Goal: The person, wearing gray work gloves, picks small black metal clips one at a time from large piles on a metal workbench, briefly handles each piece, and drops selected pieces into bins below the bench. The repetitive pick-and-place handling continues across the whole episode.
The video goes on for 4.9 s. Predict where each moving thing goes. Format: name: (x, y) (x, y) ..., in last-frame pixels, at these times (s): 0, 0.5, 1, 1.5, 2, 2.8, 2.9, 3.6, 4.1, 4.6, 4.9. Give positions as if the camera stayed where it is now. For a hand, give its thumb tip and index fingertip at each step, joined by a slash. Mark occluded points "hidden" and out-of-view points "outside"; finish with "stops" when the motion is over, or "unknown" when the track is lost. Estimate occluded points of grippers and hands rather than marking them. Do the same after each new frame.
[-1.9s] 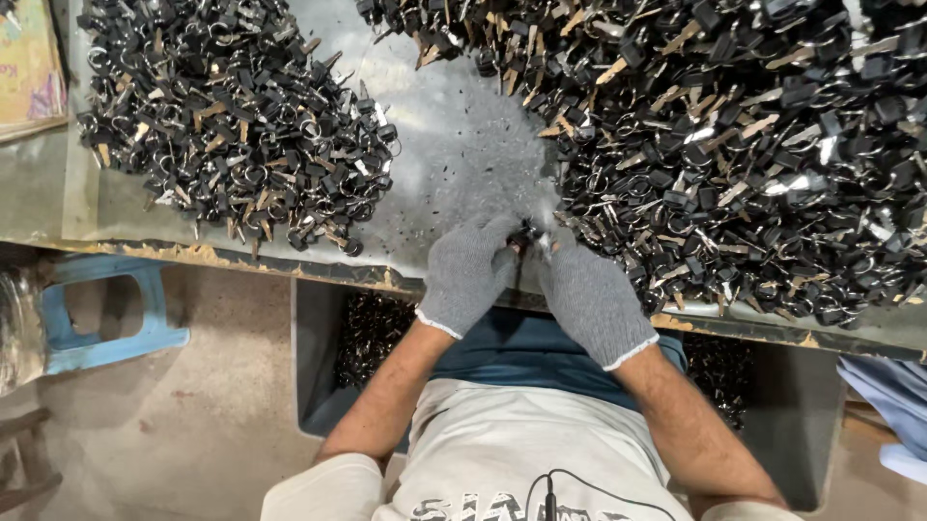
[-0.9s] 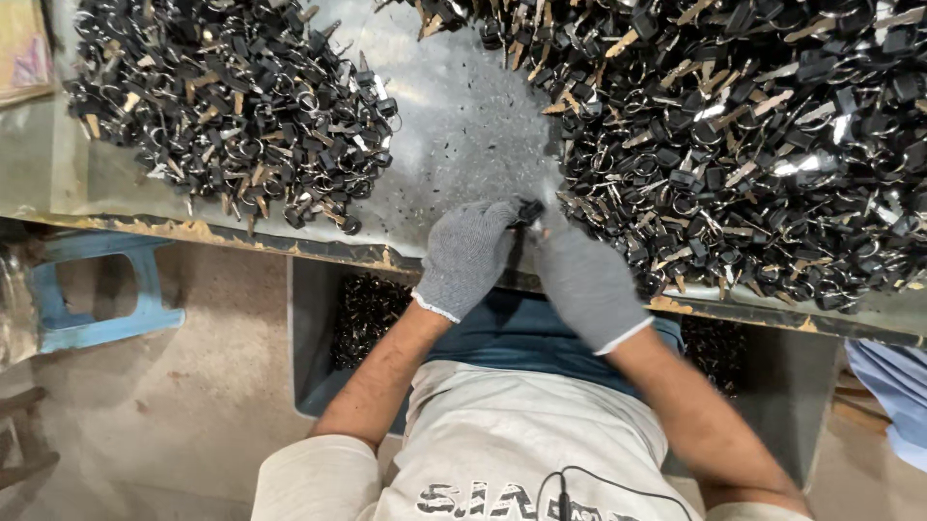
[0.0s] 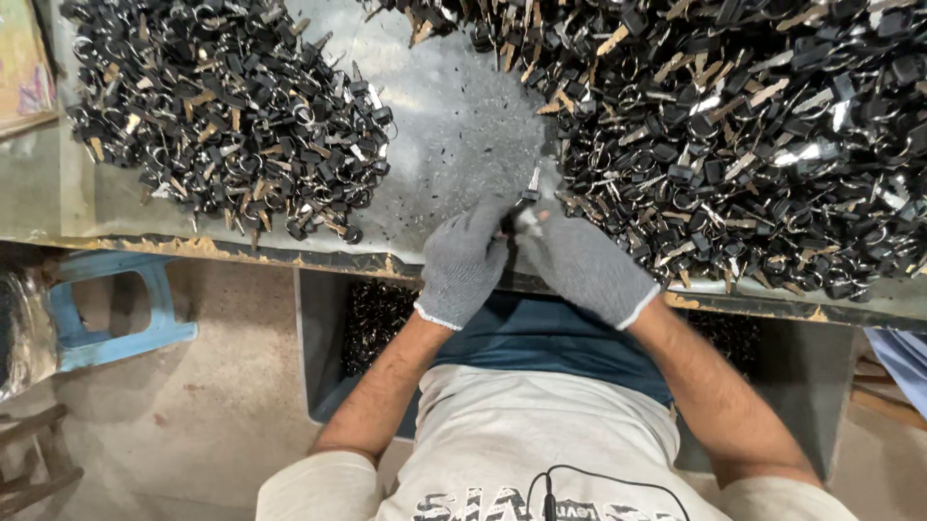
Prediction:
black-headed keys on a ring: (527, 198) (524, 228) (521, 215) (520, 227) (518, 236) hidden hidden hidden hidden hidden hidden
black-headed keys on a ring: hidden hidden hidden hidden hidden hidden hidden (466, 132) (505, 235) (480, 229) (480, 222)
small metal trimming blade: (527, 220) (522, 249) (507, 266) (521, 259) (536, 251) (518, 251) (513, 249) (505, 254) (498, 252) (491, 249) hidden
left hand: (501, 237)/(508, 213) (505, 257)/(506, 240) (513, 219)/(511, 193) (504, 245)/(502, 231) (498, 255)/(493, 242) (408, 170)/(400, 149) (439, 94)/(430, 67) (462, 141)/(470, 103) (484, 258)/(502, 223) (465, 253)/(470, 238) (476, 252)/(479, 237)
right hand: (521, 243)/(529, 230) (535, 261)/(547, 252) (515, 291)/(522, 265) (534, 249)/(542, 244) (538, 272)/(549, 255) (521, 267)/(533, 256) (516, 267)/(528, 254) (505, 276)/(520, 262) (496, 280)/(507, 260) (500, 266)/(511, 247) (518, 263)/(518, 221)

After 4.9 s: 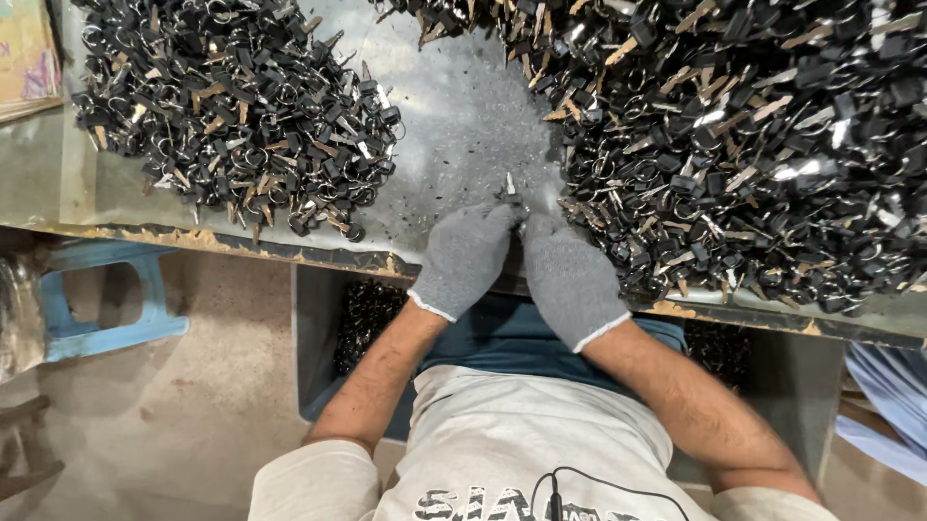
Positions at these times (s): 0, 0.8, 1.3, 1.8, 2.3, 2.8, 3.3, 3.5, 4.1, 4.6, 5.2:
black-headed keys on a ring: (511, 201) (523, 198) (523, 229) (520, 226) (516, 233) (522, 224) (527, 213) (524, 216) (531, 206) (529, 211) (523, 215)
small metal trimming blade: hidden hidden (525, 255) (533, 232) (509, 278) (529, 234) (538, 232) (542, 231) (549, 254) (534, 225) (536, 236)
left hand: (505, 231)/(510, 216) (501, 240)/(516, 215) (504, 252)/(496, 245) (509, 246)/(500, 236) (506, 242)/(506, 208) (506, 239)/(507, 220) (513, 234)/(515, 217) (512, 237)/(501, 216) (518, 230)/(515, 186) (511, 239)/(510, 221) (510, 244)/(509, 218)
right hand: (547, 244)/(549, 201) (530, 247)/(540, 240) (538, 268)/(551, 256) (541, 251)/(547, 243) (513, 296)/(528, 280) (535, 253)/(546, 243) (549, 238)/(556, 224) (546, 252)/(557, 226) (545, 275)/(555, 248) (543, 246)/(550, 221) (537, 258)/(549, 240)

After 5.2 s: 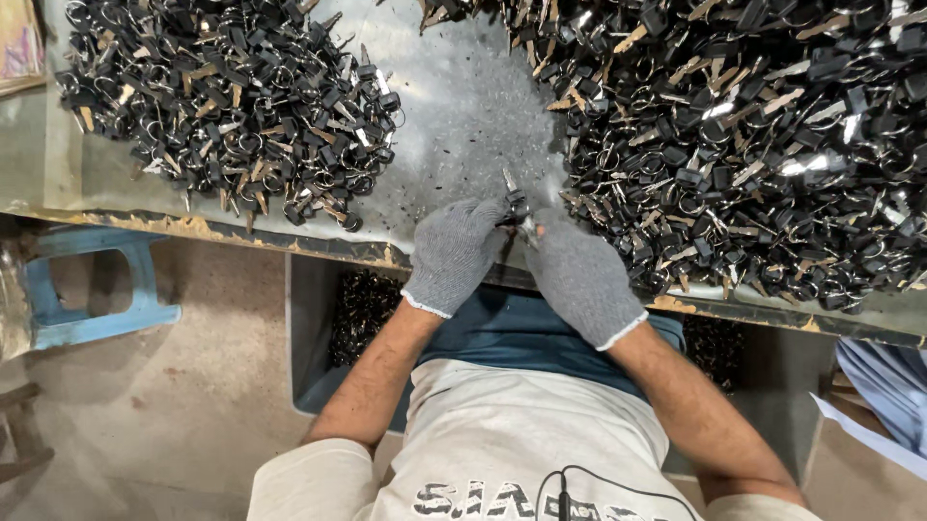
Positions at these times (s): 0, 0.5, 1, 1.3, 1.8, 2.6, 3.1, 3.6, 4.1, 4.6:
black-headed keys on a ring: hidden hidden hidden hidden (536, 202) (521, 204) (526, 218) (532, 222) (518, 219) (527, 222)
small metal trimming blade: (529, 226) (526, 239) (523, 252) (520, 251) (550, 220) (549, 220) (549, 220) (529, 247) (544, 235) (548, 243)
left hand: (502, 234)/(502, 207) (498, 235)/(500, 217) (335, 103)/(320, 93) (556, 102)/(548, 91) (522, 218)/(523, 194) (504, 224)/(506, 206) (513, 240)/(507, 221) (508, 252)/(504, 246) (519, 257)/(500, 256) (512, 237)/(506, 213)
right hand: (529, 248)/(542, 230) (536, 247)/(539, 226) (526, 270)/(533, 261) (520, 273)/(533, 258) (550, 243)/(566, 230) (540, 233)/(552, 208) (532, 245)/(544, 229) (534, 250)/(549, 241) (539, 252)/(552, 226) (546, 264)/(563, 230)

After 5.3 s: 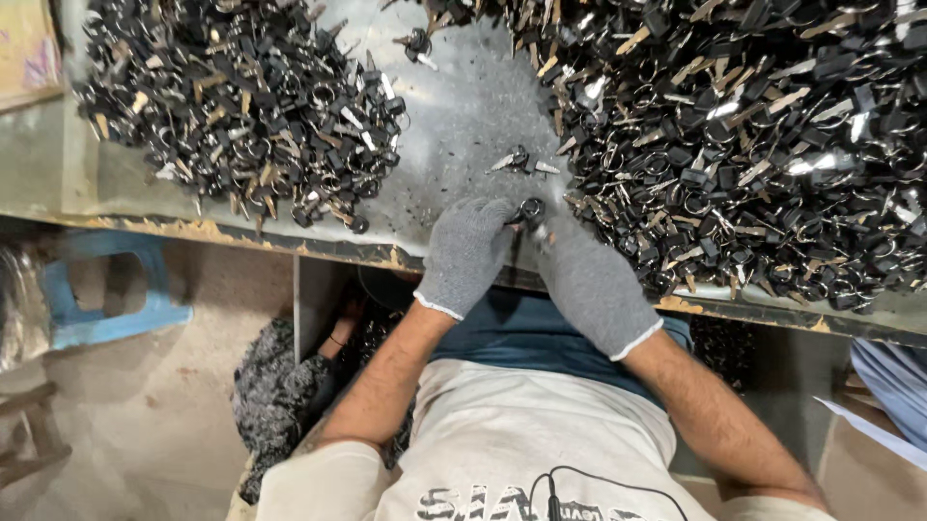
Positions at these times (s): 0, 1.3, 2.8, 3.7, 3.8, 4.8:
black-headed keys on a ring: (521, 161) (521, 161) (519, 214) stops
right hand: (547, 246)/(555, 202) (534, 244)/(546, 205) (542, 246)/(560, 219) (540, 234)/(548, 227) (540, 237)/(544, 212) (538, 238)/(550, 226)

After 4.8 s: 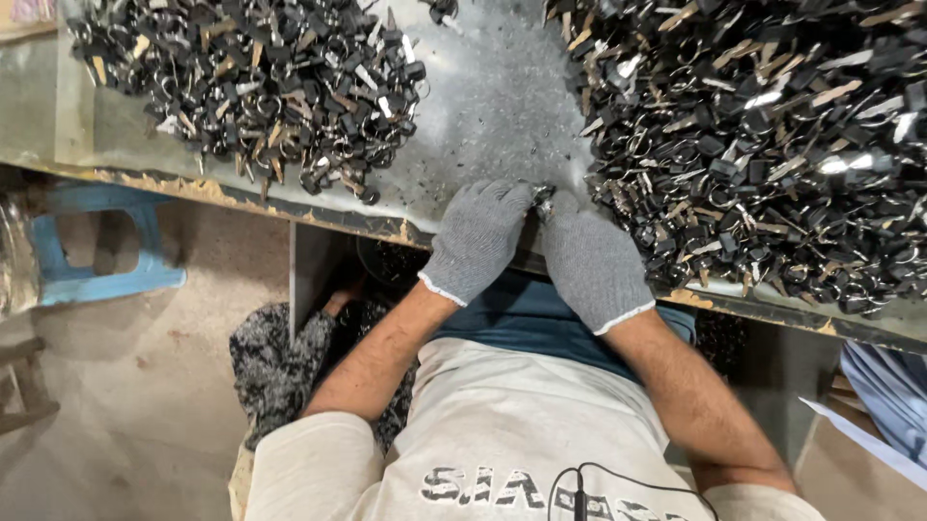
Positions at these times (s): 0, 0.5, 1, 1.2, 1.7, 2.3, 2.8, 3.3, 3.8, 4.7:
black-headed keys on a ring: (542, 194) (541, 188) (534, 194) (522, 187) (531, 177) (537, 183) (538, 183) hidden hidden hidden
black-headed keys on a ring: (442, 9) (442, 9) (442, 9) (442, 9) (442, 9) (442, 9) (442, 9) (442, 9) (442, 9) (537, 193)
left hand: (520, 215)/(524, 191) (514, 213)/(530, 190) (522, 214)/(521, 199) (514, 215)/(519, 188) (514, 217)/(528, 192) (514, 222)/(530, 197) (519, 221)/(528, 197) (445, 128)/(427, 102) (472, 58)/(458, 44) (522, 203)/(525, 183)
right hand: (554, 222)/(567, 211) (546, 229)/(554, 220) (550, 236)/(567, 223) (555, 231)/(565, 225) (544, 241)/(553, 233) (549, 233)/(562, 233) (554, 225)/(567, 214) (547, 229)/(564, 220) (544, 237)/(561, 219) (552, 219)/(563, 205)

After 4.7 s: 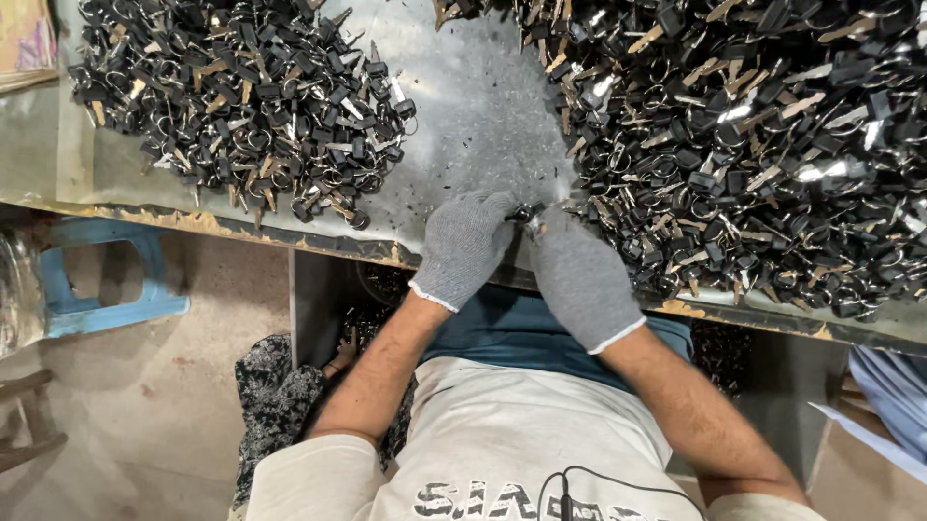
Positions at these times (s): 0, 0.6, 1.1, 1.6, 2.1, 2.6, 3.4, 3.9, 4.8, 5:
small metal trimming blade: (535, 224) (539, 236) (543, 246) (542, 236) (542, 225) (541, 215) (530, 268) (558, 238) (542, 256) (538, 247)
left hand: (509, 225)/(511, 205) (508, 225)/(512, 211) (519, 237)/(494, 180) (513, 226)/(520, 206) (511, 224)/(514, 207) (511, 237)/(502, 199) (494, 219)/(484, 192) (516, 235)/(520, 207) (520, 247)/(511, 235) (521, 253)/(516, 235)
right hand: (539, 239)/(549, 225) (552, 241)/(559, 228) (546, 264)/(562, 232) (547, 241)/(552, 234) (547, 231)/(556, 221) (532, 244)/(543, 234) (533, 285)/(544, 244) (557, 258)/(562, 239) (563, 267)/(569, 250) (552, 263)/(564, 253)

